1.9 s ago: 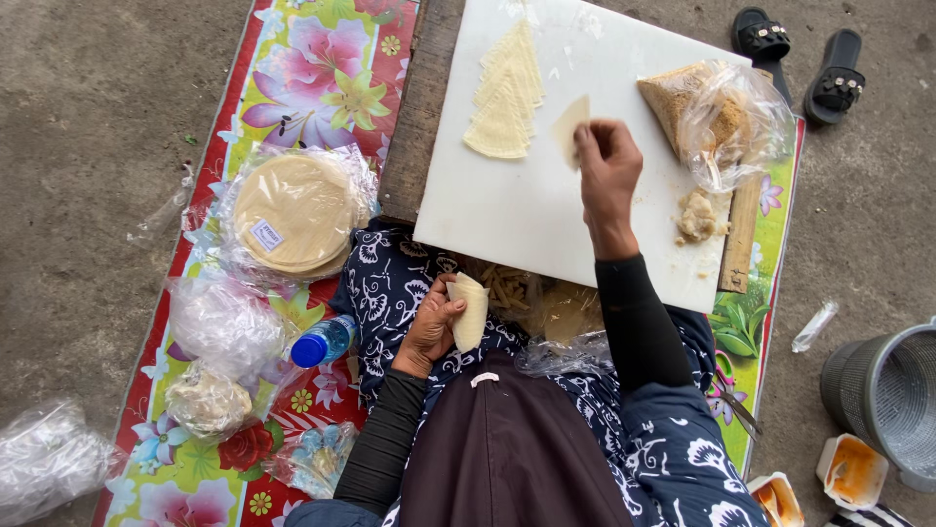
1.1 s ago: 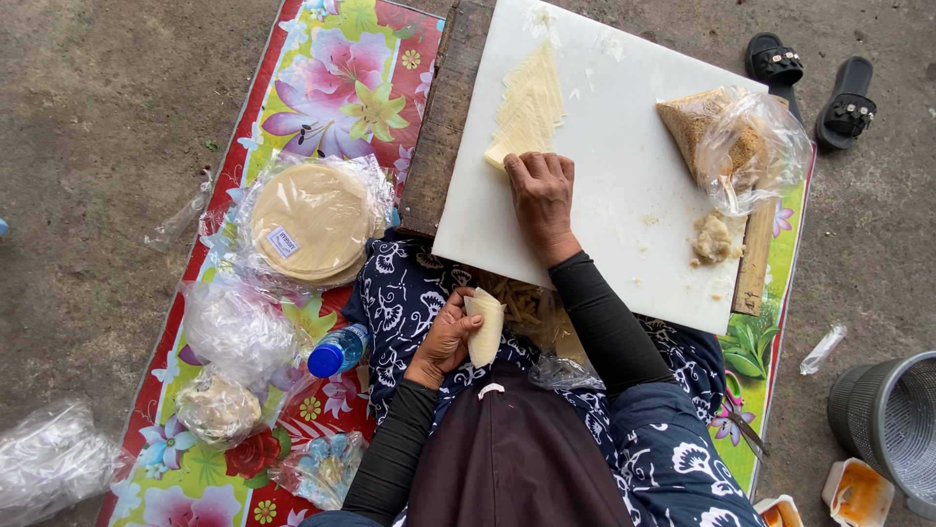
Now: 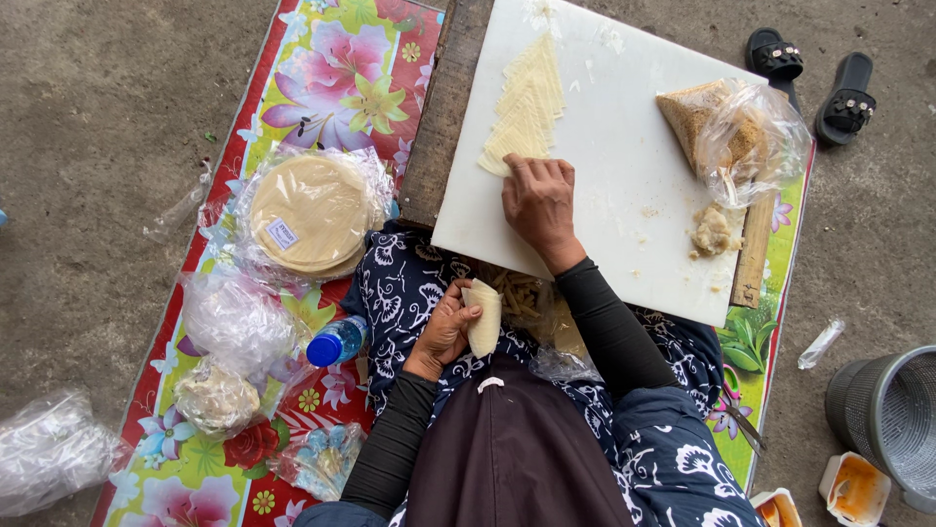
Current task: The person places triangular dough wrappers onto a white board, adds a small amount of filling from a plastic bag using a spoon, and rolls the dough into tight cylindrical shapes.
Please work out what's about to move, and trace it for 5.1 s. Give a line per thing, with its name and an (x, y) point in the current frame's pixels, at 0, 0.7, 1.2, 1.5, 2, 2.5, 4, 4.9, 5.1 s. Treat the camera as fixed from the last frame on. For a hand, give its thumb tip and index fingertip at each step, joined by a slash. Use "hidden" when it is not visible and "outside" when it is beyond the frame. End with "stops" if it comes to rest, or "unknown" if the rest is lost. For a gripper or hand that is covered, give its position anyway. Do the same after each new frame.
triangular dough wrapper: hidden hidden hidden hidden (524, 298) (545, 247) (500, 163) (507, 172) (507, 172)
left hand: (479, 306)/(476, 285) (465, 290)/(473, 279) (479, 299)/(483, 281) (485, 303)/(484, 281) (482, 303)/(482, 280) (483, 305)/(483, 282) (484, 304)/(483, 281) (472, 292)/(482, 280) (478, 295)/(487, 281)
right hand: (512, 177)/(510, 156) (492, 320)/(494, 292) (499, 320)/(470, 310) (498, 320)/(489, 309) (535, 281)/(526, 273) (565, 229)/(553, 240) (513, 181)/(501, 172) (503, 311)/(497, 286) (501, 313)/(484, 289)

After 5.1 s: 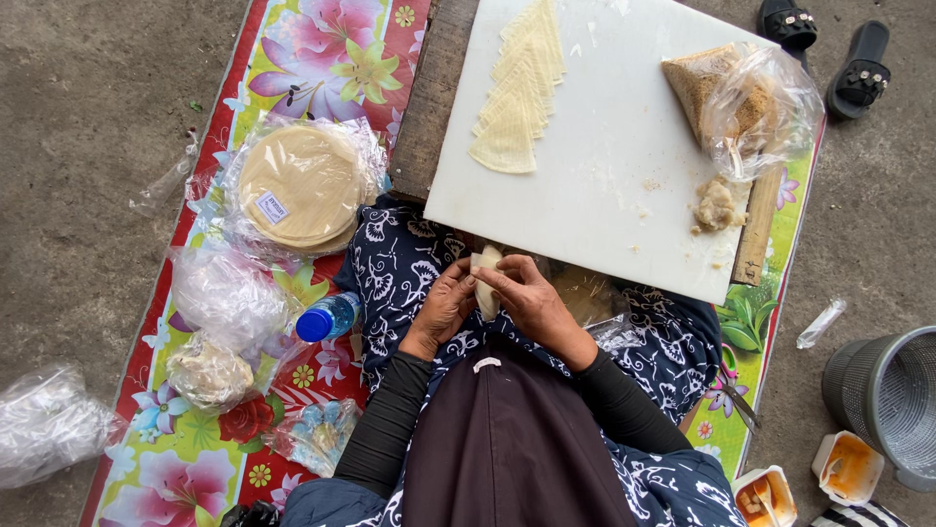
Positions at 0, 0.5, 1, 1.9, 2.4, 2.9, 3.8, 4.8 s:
triangular dough wrapper: hidden hidden hidden (524, 274) (539, 203) (493, 145) (494, 149) (506, 151)
right hand: (495, 293)/(478, 268) (505, 293)/(473, 275) (502, 298)/(493, 290) (537, 263)/(529, 264) (559, 201)/(553, 198) (502, 153)/(502, 146) (509, 159)/(495, 151) (487, 282)/(477, 258)

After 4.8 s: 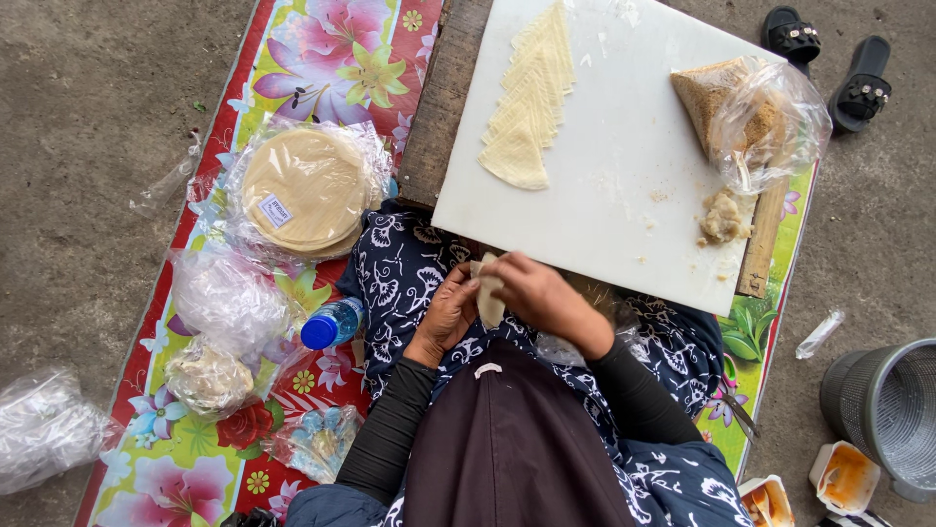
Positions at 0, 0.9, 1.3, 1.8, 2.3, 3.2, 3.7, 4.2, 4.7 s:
right hand: (494, 291)/(484, 266) (495, 294)/(493, 283) (498, 290)/(484, 278) (493, 312)/(475, 293) (501, 298)/(504, 294) (539, 136)/(538, 132) (516, 172)/(511, 165) (514, 179)/(508, 167) (500, 277)/(491, 255)

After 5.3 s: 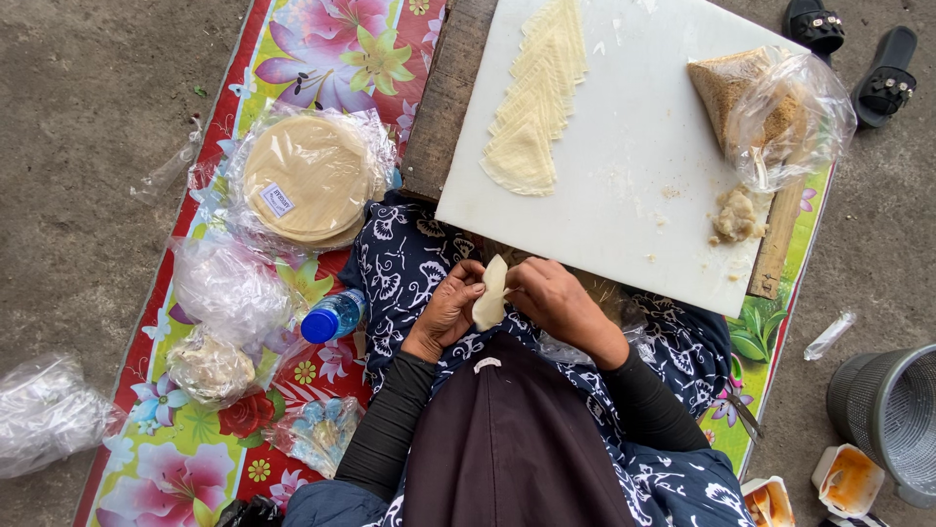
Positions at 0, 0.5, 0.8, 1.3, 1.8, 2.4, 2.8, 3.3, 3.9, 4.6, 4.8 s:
triangular dough wrapper: hidden (516, 266) (518, 236) (485, 268) (488, 265) (487, 263) (486, 262) (498, 270) (588, 214) (516, 157) (515, 151)
left hand: (481, 284)/(484, 268) (481, 286)/(482, 270) (479, 286)/(479, 274) (460, 288)/(479, 268) (476, 292)/(483, 276) (484, 292)/(489, 281) (479, 285)/(486, 279) (474, 287)/(477, 277) (464, 286)/(478, 270) stops
right hand: (508, 298)/(510, 283) (536, 258)/(527, 255) (521, 266)/(522, 257) (492, 296)/(492, 285) (490, 297)/(492, 282) (493, 292)/(493, 276) (491, 295)/(496, 277) (515, 275)/(512, 267) (613, 222)/(612, 213) (519, 173)/(519, 160) (511, 175)/(509, 159)

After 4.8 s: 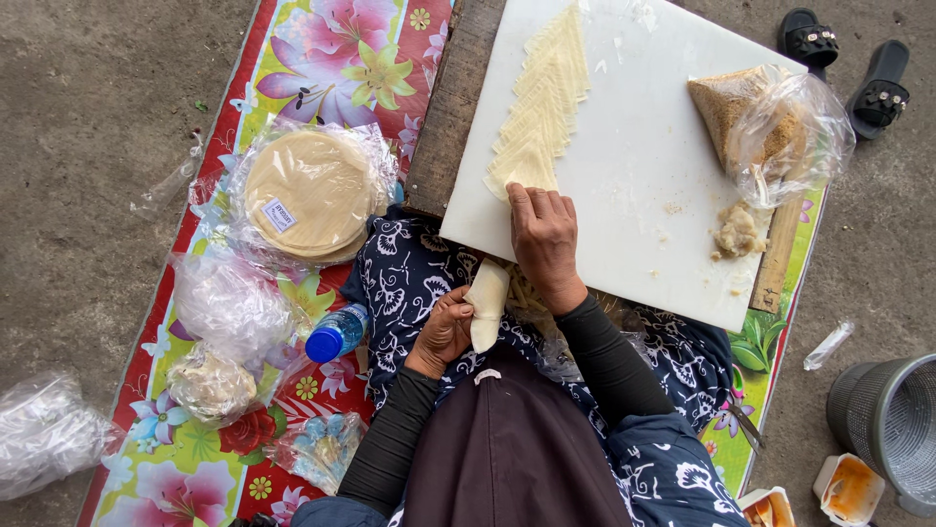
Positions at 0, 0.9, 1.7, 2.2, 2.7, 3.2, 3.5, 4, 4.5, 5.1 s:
stack of triangular dough wrappers: (484, 328) (487, 328) (491, 312) (490, 311) (492, 309) (492, 310) (495, 307) (492, 302) (495, 310) (485, 304)
triangular dough wrapper: (521, 176) (523, 199) (523, 199) hidden hidden hidden hidden hidden hidden hidden
triangular dough wrapper: (488, 288) (490, 289) (557, 244) (517, 201) (520, 202) (522, 214) stops
left hand: (470, 307)/(482, 294) (472, 306)/(483, 292) (480, 310)/(479, 302) (479, 308)/(479, 291) (482, 307)/(484, 288) (481, 307)/(482, 288) (475, 299)/(482, 288) (485, 310)/(486, 287) (491, 307)/(489, 296) (484, 301)/(486, 282)
right hand: (516, 198)/(514, 183) (506, 298)/(507, 273) (578, 245)/(573, 239) (519, 217)/(521, 203) (515, 227)/(510, 210) (508, 269)/(513, 256) (494, 332)/(498, 318) (491, 332)/(501, 309) (500, 315)/(504, 303) (512, 307)/(506, 299)

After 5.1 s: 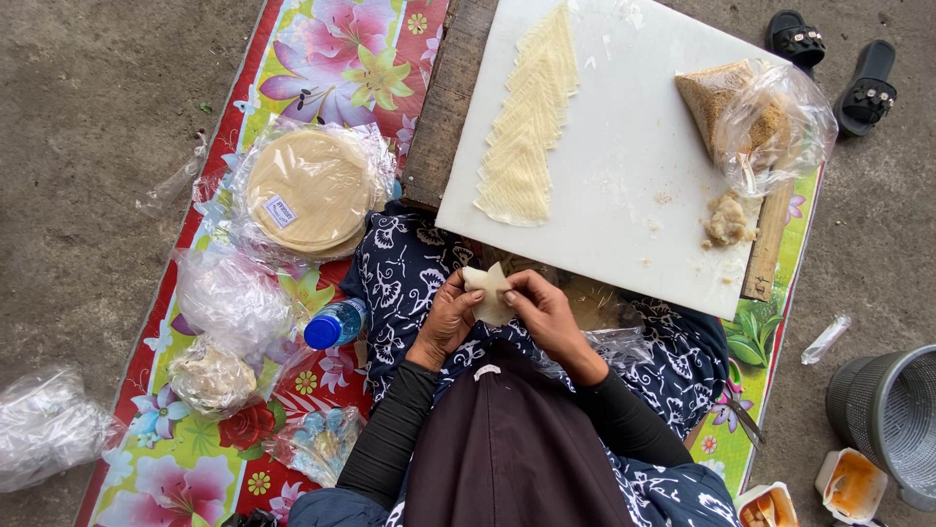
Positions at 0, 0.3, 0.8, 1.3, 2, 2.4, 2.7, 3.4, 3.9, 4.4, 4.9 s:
triangular dough wrapper: (497, 291) (539, 264) (504, 201) (504, 203) (537, 206) (542, 230) (539, 237) (503, 199) (505, 197) (504, 198) (513, 207)
right hand: (507, 293)/(502, 287) (564, 260)/(559, 253) (521, 204)/(517, 194) (518, 220)/(511, 204) (556, 215)/(553, 207) (552, 232)/(573, 208) (550, 238)/(554, 220) (517, 209)/(513, 198) (513, 215)/(506, 202) (508, 218)/(504, 204) (500, 294)/(500, 278)

